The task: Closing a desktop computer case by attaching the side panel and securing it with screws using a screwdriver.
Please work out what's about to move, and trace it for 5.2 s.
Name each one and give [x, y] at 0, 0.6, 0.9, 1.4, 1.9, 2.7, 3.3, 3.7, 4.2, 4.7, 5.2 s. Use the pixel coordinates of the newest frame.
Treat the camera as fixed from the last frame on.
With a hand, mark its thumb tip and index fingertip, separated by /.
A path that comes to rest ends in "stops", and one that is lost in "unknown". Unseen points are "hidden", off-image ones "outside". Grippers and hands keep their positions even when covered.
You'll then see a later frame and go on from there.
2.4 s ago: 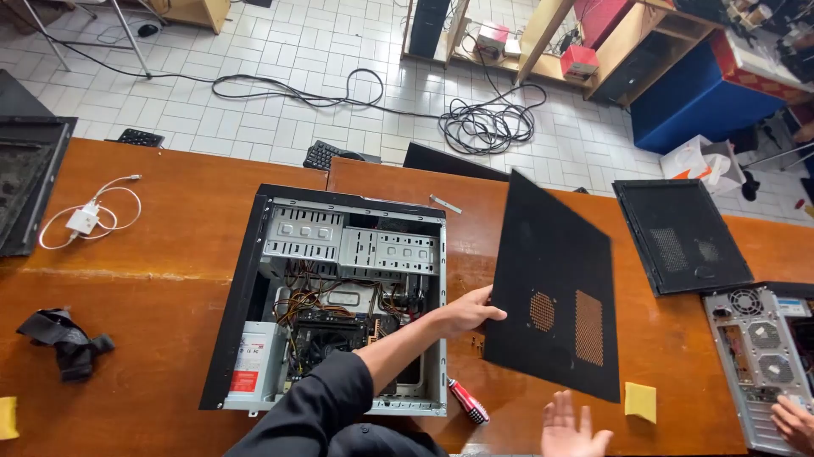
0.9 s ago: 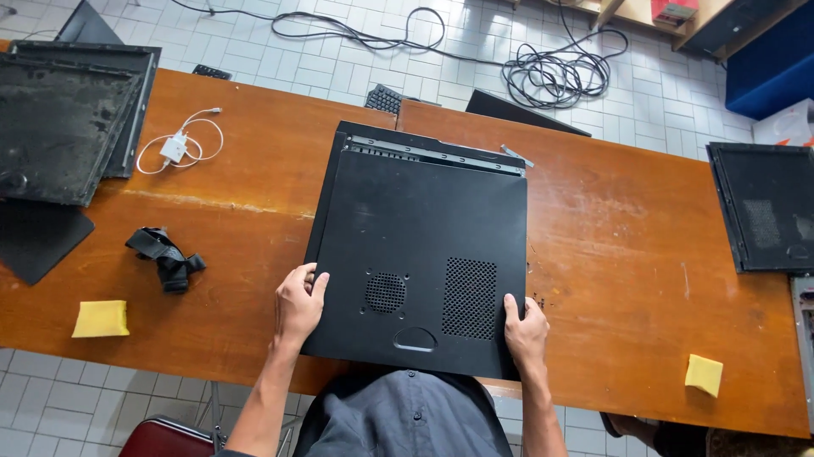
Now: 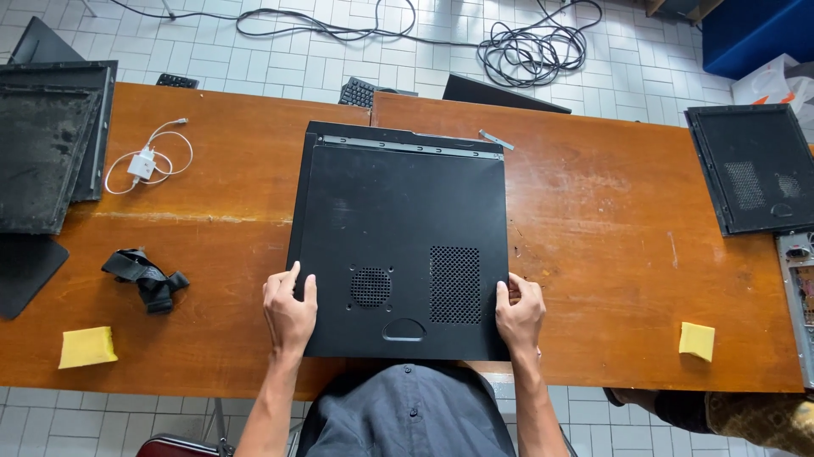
left hand: [310, 278]/[297, 263] [301, 271]/[288, 254] [301, 266]/[288, 252] [303, 264]/[290, 248] [303, 266]/[290, 249] [303, 270]/[291, 248] [303, 265]/[291, 250] [304, 261]/[291, 249] [303, 264]/[292, 242] [299, 295]/[287, 300] [290, 333]/[297, 350]
right hand: [502, 286]/[507, 277] [504, 283]/[509, 275] [503, 279]/[507, 274] [503, 280]/[507, 274] [507, 283]/[510, 281] [507, 284]/[509, 289] [506, 278]/[509, 284] [508, 277]/[516, 281] [503, 277]/[509, 275] [498, 306]/[506, 320] [504, 312]/[513, 340]

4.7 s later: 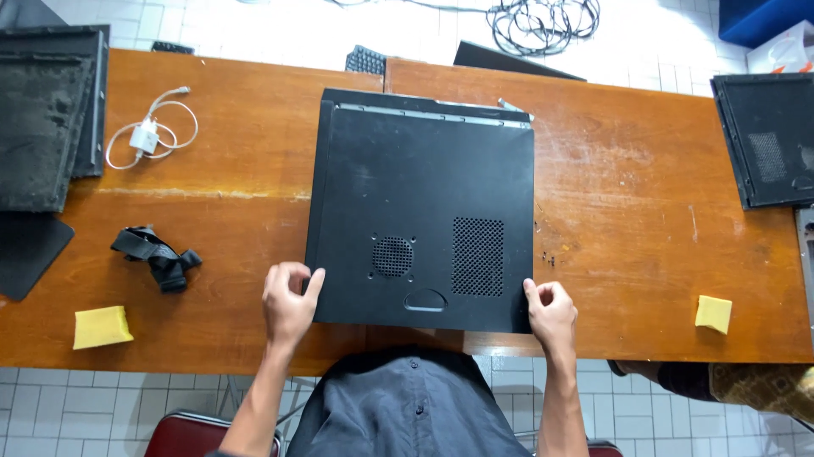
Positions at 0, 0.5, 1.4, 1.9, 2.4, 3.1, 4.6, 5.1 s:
black vented side panel: [427, 218] [429, 217] [429, 218] [466, 244] [470, 230] [435, 222] [440, 224] [430, 218]
left hand: [322, 273]/[309, 278] [313, 312]/[321, 329] [320, 316]/[326, 334] [385, 368]/[385, 377] [314, 217]/[326, 208] [328, 232]/[341, 244] [329, 215]/[325, 199] [329, 218]/[322, 198]
right hand: [523, 282]/[530, 296] [531, 289]/[541, 317] [536, 278]/[541, 307] [588, 240]/[596, 274] [578, 155]/[585, 179] [529, 199]/[535, 195] [546, 196]/[538, 207] [528, 195]/[533, 190]

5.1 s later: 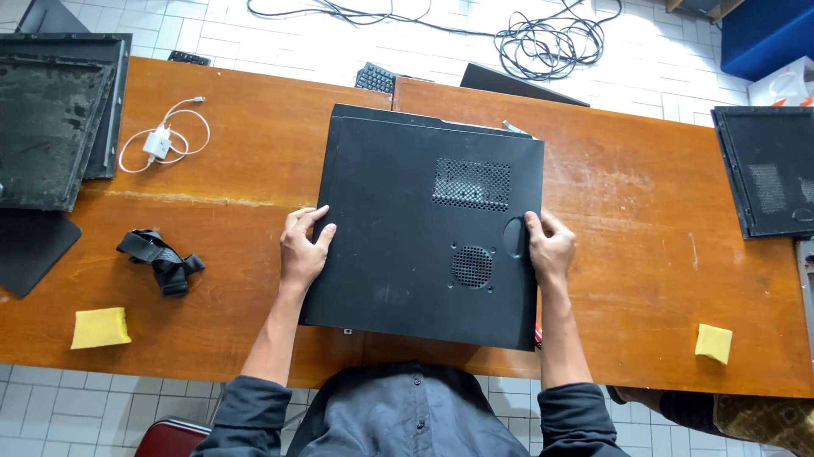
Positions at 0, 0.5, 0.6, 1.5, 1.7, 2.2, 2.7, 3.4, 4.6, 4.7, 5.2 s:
left hand: [331, 227]/[326, 206] [333, 225]/[327, 204] [334, 229]/[309, 195] [332, 228]/[315, 204] stops

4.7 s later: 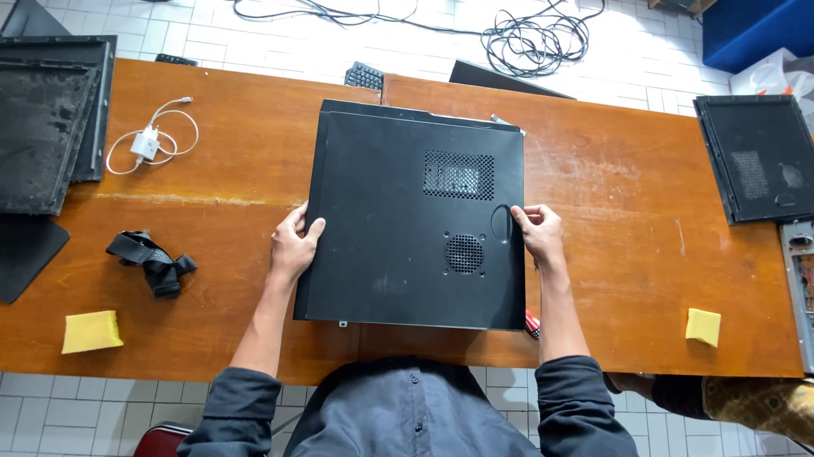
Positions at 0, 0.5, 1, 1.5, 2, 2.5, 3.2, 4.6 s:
black vented side panel: [421, 220] [421, 219] [430, 218] [436, 198] [422, 248] [428, 232] [424, 222] [421, 226]
left hand: [319, 220]/[308, 203] [320, 219]/[308, 203] [319, 223]/[309, 203] [363, 257]/[338, 246] [314, 250]/[323, 236] [330, 233]/[322, 220] [322, 236]/[318, 218] [322, 235]/[310, 217]
right hand: [505, 208]/[515, 211] [511, 204]/[518, 209] [523, 189]/[524, 195] [519, 264]/[526, 256] [575, 290]/[554, 268] [517, 261]/[525, 266] [505, 258]/[526, 250] [512, 259]/[519, 243]

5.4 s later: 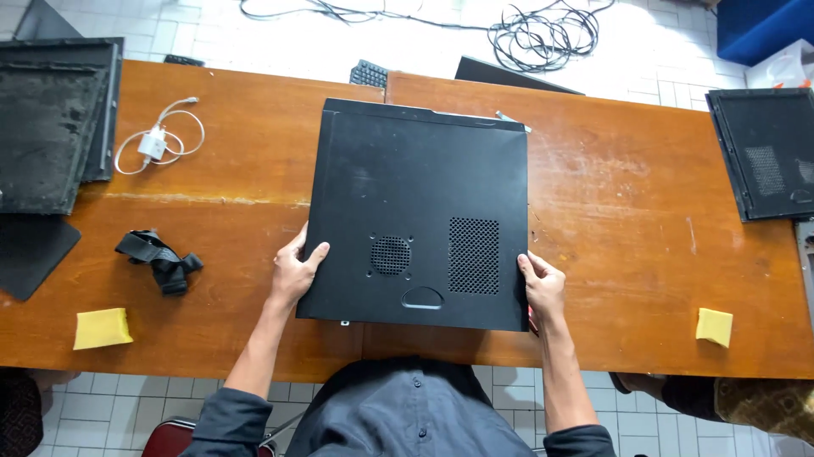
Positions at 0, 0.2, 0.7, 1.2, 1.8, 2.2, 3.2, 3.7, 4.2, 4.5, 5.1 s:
black vented side panel: [424, 220] [424, 216] [424, 211] [428, 210] stops
desktop computer case: [417, 216] [417, 216] [416, 207] stops
red-handled screwdriver: [533, 322] hidden hidden hidden hidden [538, 320] [581, 296] [560, 274] [582, 279] [583, 329] [515, 362]
left hand: [324, 244]/[309, 221] [335, 257]/[317, 224] [324, 278]/[309, 250] [333, 314]/[306, 267] [341, 304]/[316, 267] [331, 289]/[315, 264] [324, 290]/[310, 264] [325, 289]/[310, 264] [327, 290]/[311, 267] [343, 302]/[316, 289] [487, 350]/[487, 343]
right hand: [520, 257]/[523, 250] [523, 265]/[526, 252] [518, 283]/[521, 268] [519, 317]/[528, 291] [524, 299]/[534, 278] [545, 323]/[552, 315] [562, 288]/[563, 283] [549, 267]/[550, 267] [574, 267]/[574, 270] [563, 310]/[559, 308] [484, 350]/[485, 352]

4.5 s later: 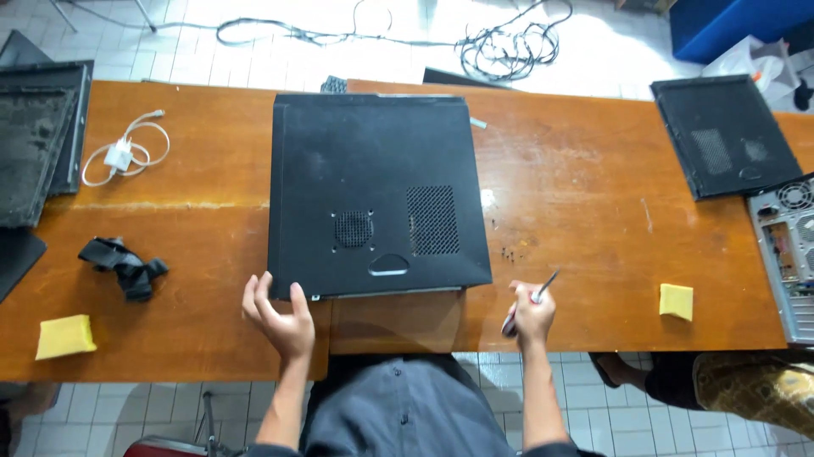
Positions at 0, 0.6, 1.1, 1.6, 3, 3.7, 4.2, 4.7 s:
red-handled screwdriver: [532, 301] [465, 336] [461, 341] [462, 361] [450, 367] [445, 356] [447, 345] [451, 346]
small screw: hidden [443, 326] [437, 332] [424, 314] [428, 315] [425, 312] [426, 306] [434, 311]
left hand: [298, 288]/[270, 276] [444, 330]/[444, 324] [437, 328]/[439, 322] [421, 313]/[427, 312] [426, 312]/[426, 303] [421, 310]/[420, 301] [424, 308]/[422, 296] [434, 308]/[438, 301]
right hand: [518, 288]/[514, 287] [442, 330]/[444, 334] [438, 337]/[439, 333] [456, 361]/[461, 338] [456, 368]/[435, 352] [445, 361]/[437, 347] [443, 357]/[445, 339] [446, 355]/[448, 339]

